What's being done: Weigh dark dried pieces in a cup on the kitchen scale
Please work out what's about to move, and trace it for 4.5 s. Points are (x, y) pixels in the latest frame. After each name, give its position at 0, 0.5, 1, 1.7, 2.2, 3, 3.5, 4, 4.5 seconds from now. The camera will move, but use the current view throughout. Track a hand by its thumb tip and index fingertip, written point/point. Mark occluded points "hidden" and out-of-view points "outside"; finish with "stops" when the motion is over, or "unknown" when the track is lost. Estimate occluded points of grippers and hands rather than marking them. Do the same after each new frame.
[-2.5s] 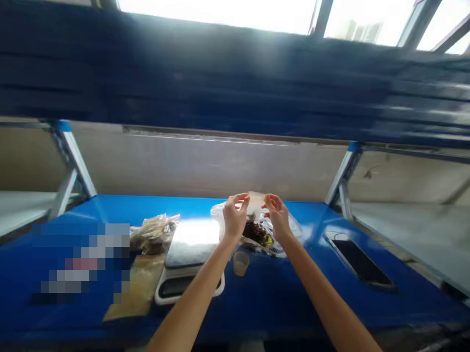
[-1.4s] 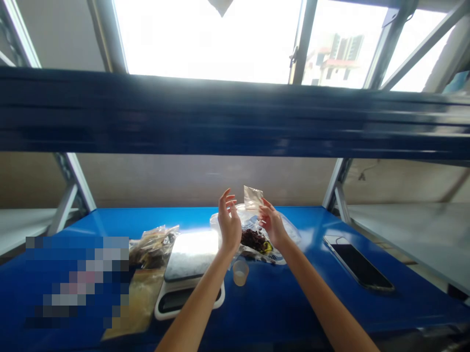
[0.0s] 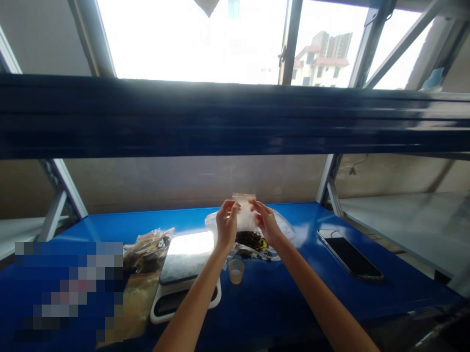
small clear zip bag: (245, 211) (245, 214) (246, 215) (245, 217) (246, 219) (251, 223) (252, 224) (252, 220) (249, 222)
left hand: (236, 203)/(239, 208) (237, 200)/(237, 203) (236, 200)/(238, 203) (236, 201)/(238, 207) (237, 203)/(240, 207) (246, 205)/(248, 212) (247, 205)/(249, 212) (247, 204)/(247, 210) (248, 206)/(249, 207)

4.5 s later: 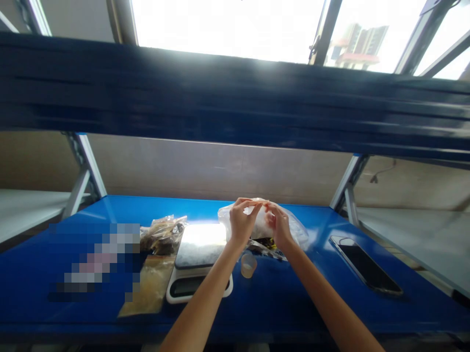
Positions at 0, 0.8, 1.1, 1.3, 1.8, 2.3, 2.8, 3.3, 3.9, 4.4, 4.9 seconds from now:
small clear zip bag: (261, 219) (263, 220) (261, 219) (261, 220) (266, 219) (262, 221) (198, 245) (146, 273) (151, 276) (154, 281) (155, 285)
left hand: (261, 203)/(261, 204) (265, 203)/(266, 203) (260, 203)/(262, 204) (260, 202)/(260, 204) (262, 199)/(266, 205) (256, 197)/(262, 208) (178, 225)/(190, 224) (143, 251)/(140, 253) (155, 264)/(147, 250) (153, 261)/(149, 247) (160, 271)/(161, 268)
right hand: (267, 205)/(265, 208) (269, 203)/(268, 207) (265, 205)/(262, 207) (263, 205)/(259, 205) (273, 201)/(268, 202) (269, 203)/(263, 203) (279, 195)/(272, 194) (273, 194)/(269, 195) stops

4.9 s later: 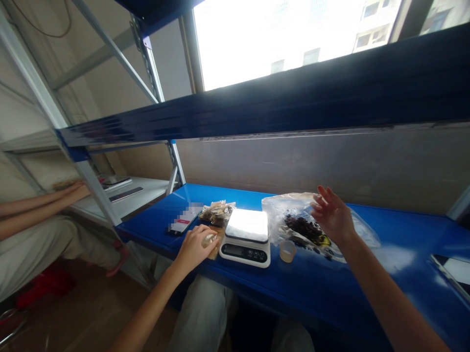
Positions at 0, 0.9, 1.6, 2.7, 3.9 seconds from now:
small clear zip bag: hidden (214, 213) (264, 205) (309, 196) (301, 202)
left hand: (216, 238)/(217, 236) (208, 216)/(213, 208) (254, 198)/(258, 207) (314, 187)/(308, 200) (305, 195)/(309, 203)
right hand: (325, 188)/(320, 189) (325, 188)/(319, 187) (300, 197)/(291, 192) (315, 193)/(311, 192) (308, 197)/(303, 196)

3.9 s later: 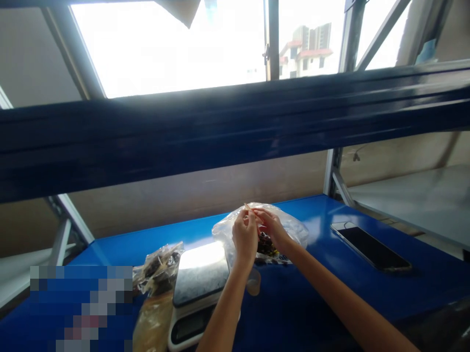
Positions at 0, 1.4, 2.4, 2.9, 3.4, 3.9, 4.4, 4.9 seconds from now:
small clear zip bag: (250, 217) (254, 220) (248, 208) (259, 205) (259, 204) (256, 212) (257, 212) (262, 216)
left hand: (251, 210)/(256, 216) (251, 214)/(254, 218) (243, 208)/(248, 213) (247, 211)/(253, 217) (248, 205)/(238, 198) (247, 205)/(248, 205) (246, 205)/(247, 206) (254, 209)/(256, 211)
right hand: (255, 211)/(250, 210) (254, 214)/(249, 215) (263, 205)/(253, 211) (269, 200)/(265, 200) (266, 202)/(265, 197) (260, 206)/(258, 205) (264, 203)/(263, 204) (265, 204)/(266, 207)

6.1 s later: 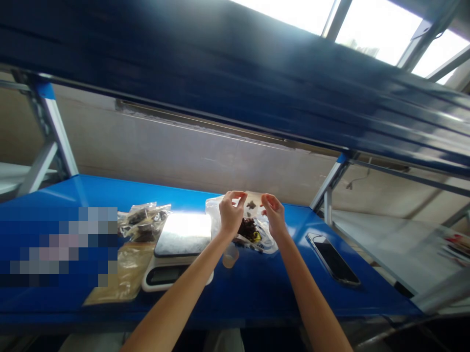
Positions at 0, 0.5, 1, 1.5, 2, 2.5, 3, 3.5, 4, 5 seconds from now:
small clear zip bag: (253, 205) (250, 206) (258, 198) (243, 196) (248, 202) (246, 207) stops
left hand: (245, 195)/(247, 196) (244, 193)/(244, 194) (253, 198)/(250, 199) (236, 193)/(234, 188) (243, 189)/(242, 192) (243, 191)/(244, 195) (240, 192)/(241, 195) (245, 192)/(244, 194) (245, 194)/(246, 196) (249, 195)/(249, 199)
right hand: (261, 196)/(260, 200) (258, 196)/(257, 197) (269, 191)/(268, 193) (244, 204)/(247, 194) (251, 198)/(249, 197) (255, 195)/(252, 198) (253, 196)/(249, 198) stops

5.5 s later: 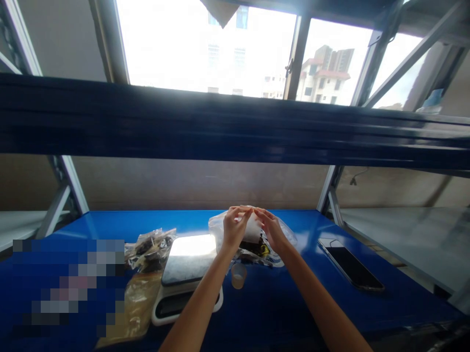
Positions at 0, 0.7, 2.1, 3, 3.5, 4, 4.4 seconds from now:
small clear zip bag: (252, 224) (250, 224) (249, 224) (219, 230) (130, 269) (125, 284) (130, 300)
left hand: (252, 208)/(253, 211) (242, 203)/(249, 213) (255, 213)/(253, 215) (209, 215)/(213, 227) (136, 250)/(133, 245) (136, 272)/(126, 270) (143, 283)/(138, 273)
right hand: (254, 210)/(254, 212) (256, 209)/(253, 212) (255, 212)/(253, 213) (251, 220)/(229, 217) (264, 204)/(248, 207) stops

